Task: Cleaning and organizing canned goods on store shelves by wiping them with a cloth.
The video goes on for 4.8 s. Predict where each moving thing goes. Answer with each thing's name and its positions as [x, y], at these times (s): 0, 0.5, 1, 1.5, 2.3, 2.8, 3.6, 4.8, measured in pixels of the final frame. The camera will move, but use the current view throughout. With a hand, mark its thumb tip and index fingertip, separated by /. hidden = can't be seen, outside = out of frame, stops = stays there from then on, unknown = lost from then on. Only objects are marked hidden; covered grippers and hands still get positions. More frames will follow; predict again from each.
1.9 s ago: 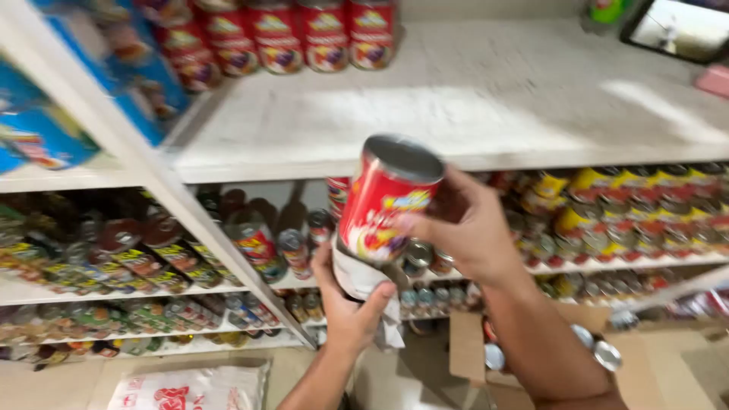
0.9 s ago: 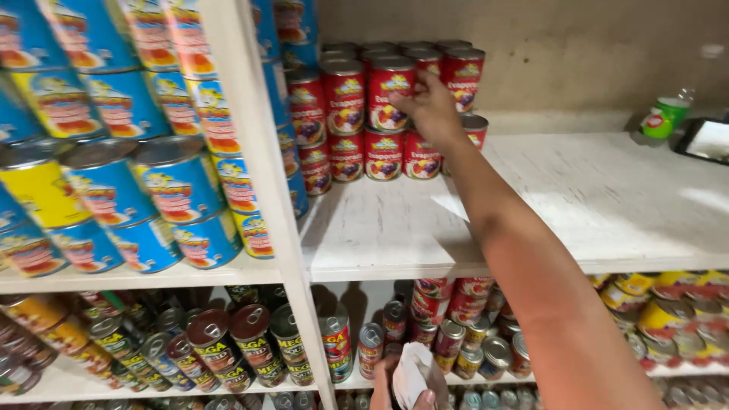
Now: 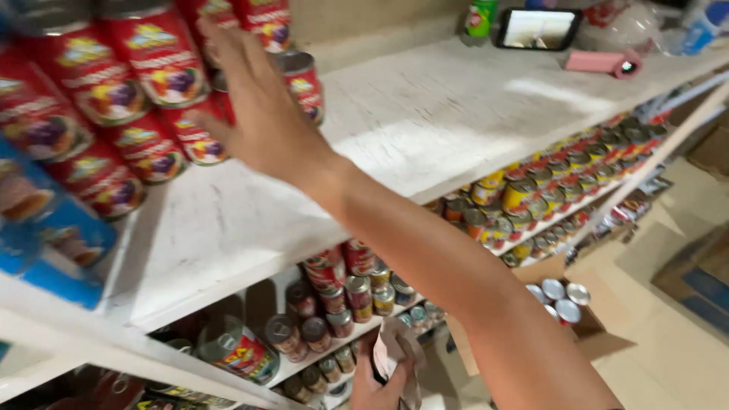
red Evaporada can: hidden [554, 286] [554, 286] [556, 302] [601, 397] outside outside hidden
white cloth with green scouring pad: [393, 355] [501, 328] outside outside outside outside outside [511, 349]
left hand: [406, 365]/[383, 329] outside [517, 387]/[520, 398] [477, 383]/[488, 396] outside outside/[428, 390] outside [534, 362]/[492, 329]
right hand: [198, 111]/[202, 21] [425, 314]/[419, 304] [534, 360]/[534, 360] [531, 331]/[554, 306] outside outside/[444, 404] outside/[417, 401] [504, 309]/[462, 320]

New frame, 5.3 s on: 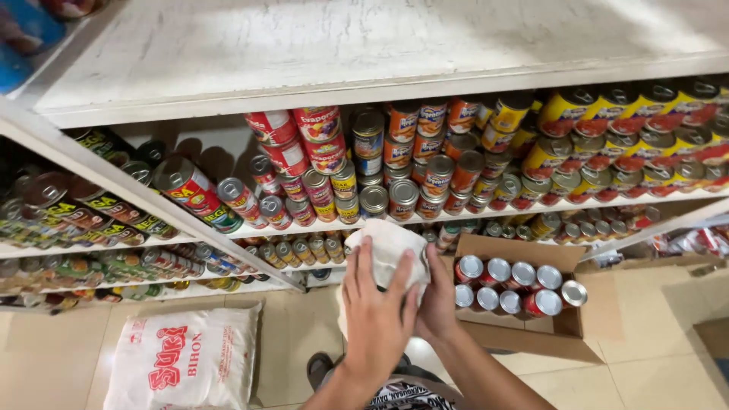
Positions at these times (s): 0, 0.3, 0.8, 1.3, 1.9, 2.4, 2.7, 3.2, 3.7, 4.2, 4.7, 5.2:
red Evaporada can: hidden hidden hidden hidden hidden hidden [380, 271] [406, 281] [414, 287] [406, 285] [396, 282] [314, 271]
white cloth with green scouring pad: [387, 262] [403, 277] [402, 279] [340, 278] [302, 285] [312, 278] [348, 268] [382, 267] [390, 273] [416, 267] [372, 278] [270, 273]
left hand: [417, 288]/[411, 253] [411, 281]/[394, 239] [430, 314]/[416, 268] [356, 306]/[340, 255] [319, 304]/[295, 253] [319, 293]/[303, 234] [373, 305]/[347, 253] [388, 273]/[358, 220] [402, 281]/[363, 230] [448, 300]/[410, 254] [380, 285]/[350, 231] [289, 290]/[248, 233]
right hand: [433, 250]/[401, 246] [449, 259]/[405, 250] [448, 268]/[418, 255] [394, 272]/[364, 256] [355, 271]/[339, 245] [375, 273]/[343, 242] [405, 262]/[379, 236] [435, 250]/[387, 231] [431, 258]/[396, 232] [452, 255]/[422, 230] [422, 268]/[381, 236] [336, 255]/[303, 230]

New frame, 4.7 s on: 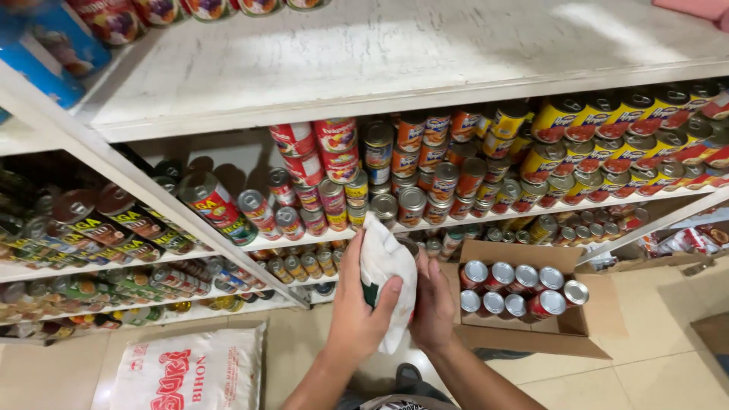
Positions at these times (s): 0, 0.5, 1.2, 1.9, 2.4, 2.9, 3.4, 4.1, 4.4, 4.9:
red Evaporada can: [410, 280] [330, 277] [302, 266] hidden hidden hidden hidden hidden hidden hidden
white cloth with green scouring pad: [387, 277] [293, 277] [272, 260] [382, 233] [422, 249] [384, 259] [319, 252] [288, 257] [290, 249] [306, 247]
left hand: [396, 282]/[363, 235] [311, 293]/[270, 241] [289, 274]/[256, 213] [405, 261]/[394, 222] [419, 256]/[429, 226] [406, 311]/[424, 285] [330, 272]/[341, 240] [293, 285]/[308, 253] [310, 299]/[326, 276] [314, 285]/[333, 260]
right hand: [433, 264]/[392, 238] [351, 259]/[316, 239] [311, 258]/[302, 225] [418, 212]/[393, 211] [433, 212]/[402, 216] [416, 217]/[383, 225] [378, 216]/[340, 225] [344, 233]/[321, 239] [340, 221]/[311, 231] [367, 220]/[330, 236]

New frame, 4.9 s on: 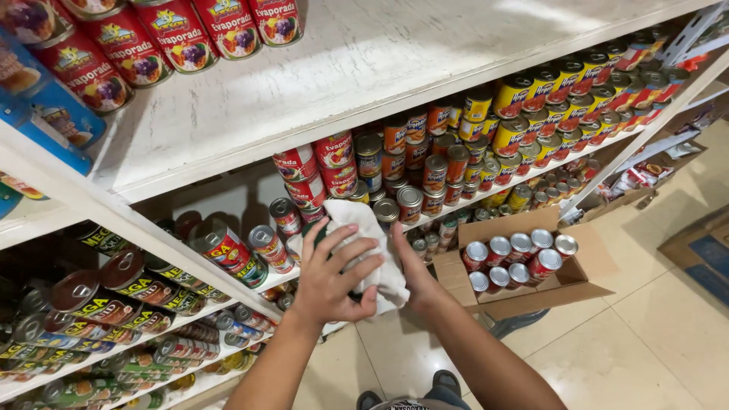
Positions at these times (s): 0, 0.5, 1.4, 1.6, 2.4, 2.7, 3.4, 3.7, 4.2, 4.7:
red Evaporada can: hidden hidden [427, 239] [433, 247] [403, 247] [385, 253] [362, 265] [364, 273] [366, 293] [400, 271]
white cloth with green scouring pad: [359, 253] [409, 247] [398, 255] [420, 257] [370, 251] [365, 255] [329, 272] [330, 281] [335, 274] [375, 251]
left hand: [377, 286]/[387, 257] [424, 282]/[435, 254] [467, 248]/[448, 249] [449, 245]/[447, 243] [384, 257]/[372, 241] [383, 265]/[386, 238] [360, 272]/[351, 243] [360, 278]/[353, 252] [366, 271]/[363, 254] [401, 253]/[398, 231]
right hand: [400, 217]/[363, 245] [435, 209]/[394, 229] [461, 197]/[426, 212] [455, 202]/[423, 216] [426, 215]/[400, 225] [403, 224]/[379, 232] [377, 242]/[361, 238] [375, 248]/[351, 254] [378, 257]/[355, 270] [414, 237]/[390, 246]

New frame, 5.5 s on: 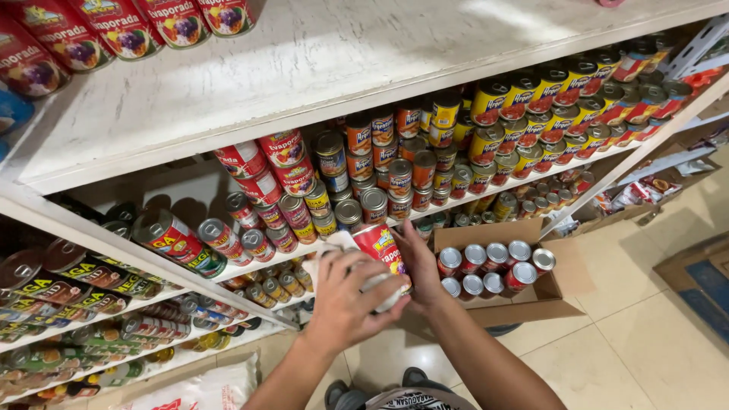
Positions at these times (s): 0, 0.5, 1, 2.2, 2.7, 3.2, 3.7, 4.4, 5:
red Evaporada can: [382, 257] [381, 255] [345, 284] [302, 300] [299, 278] [339, 255] [378, 251] [376, 246] [323, 255]
white cloth with green scouring pad: [347, 269] [344, 267] [299, 269] [250, 286] [250, 279] [299, 258] [345, 254] [343, 250] [273, 260]
left hand: [405, 292]/[408, 279] [408, 295]/[405, 273] [330, 268]/[323, 247] [287, 312]/[289, 293] [293, 314]/[291, 299] [342, 296]/[344, 278] [401, 290]/[402, 272] [397, 285]/[399, 272] [329, 294]/[332, 270]
right hand: [408, 216]/[369, 227] [409, 227]/[378, 226] [354, 269]/[340, 229] [320, 270]/[285, 268] [324, 252]/[294, 247] [355, 246]/[338, 250] [391, 225]/[369, 237] [383, 221]/[359, 238] [334, 241]/[317, 244]

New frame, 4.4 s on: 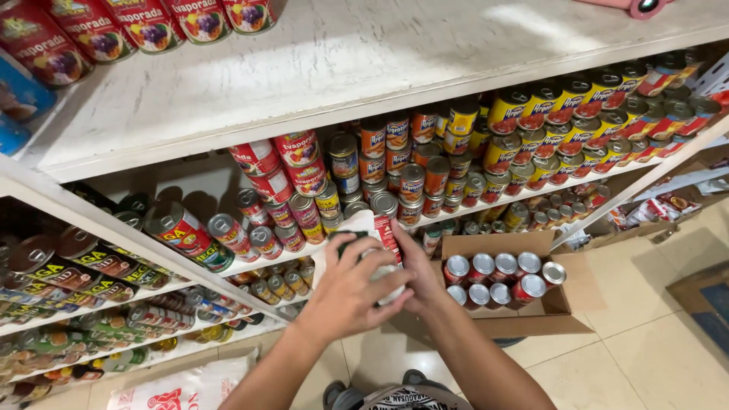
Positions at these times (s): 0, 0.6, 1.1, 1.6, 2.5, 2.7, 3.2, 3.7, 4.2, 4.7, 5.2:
red Evaporada can: [387, 248] [334, 254] [306, 290] [318, 318] [361, 294] [369, 290] [372, 288] [353, 305] [309, 314] [275, 329] [290, 331]
white cloth with green scouring pad: [355, 251] [285, 257] [242, 271] [227, 277] [318, 268] [311, 248] [336, 276] [298, 319] [232, 334] [194, 345] [200, 334]
left hand: [408, 289]/[411, 276] [339, 294]/[343, 271] [295, 316]/[301, 299] [288, 312]/[293, 290] [380, 316]/[381, 304] [373, 274]/[370, 260] [360, 268]/[358, 249] [333, 301]/[344, 266] [263, 314]/[288, 286] [237, 297]/[271, 284] [225, 334]/[260, 309]
right hand: [396, 224]/[371, 239] [346, 241]/[328, 243] [318, 252]/[295, 270] [327, 273]/[309, 268] [364, 253]/[350, 234] [387, 250]/[365, 254] [385, 277]/[369, 264] [346, 337]/[333, 295] [303, 341]/[299, 289] [266, 357]/[264, 311] [277, 348]/[282, 320]

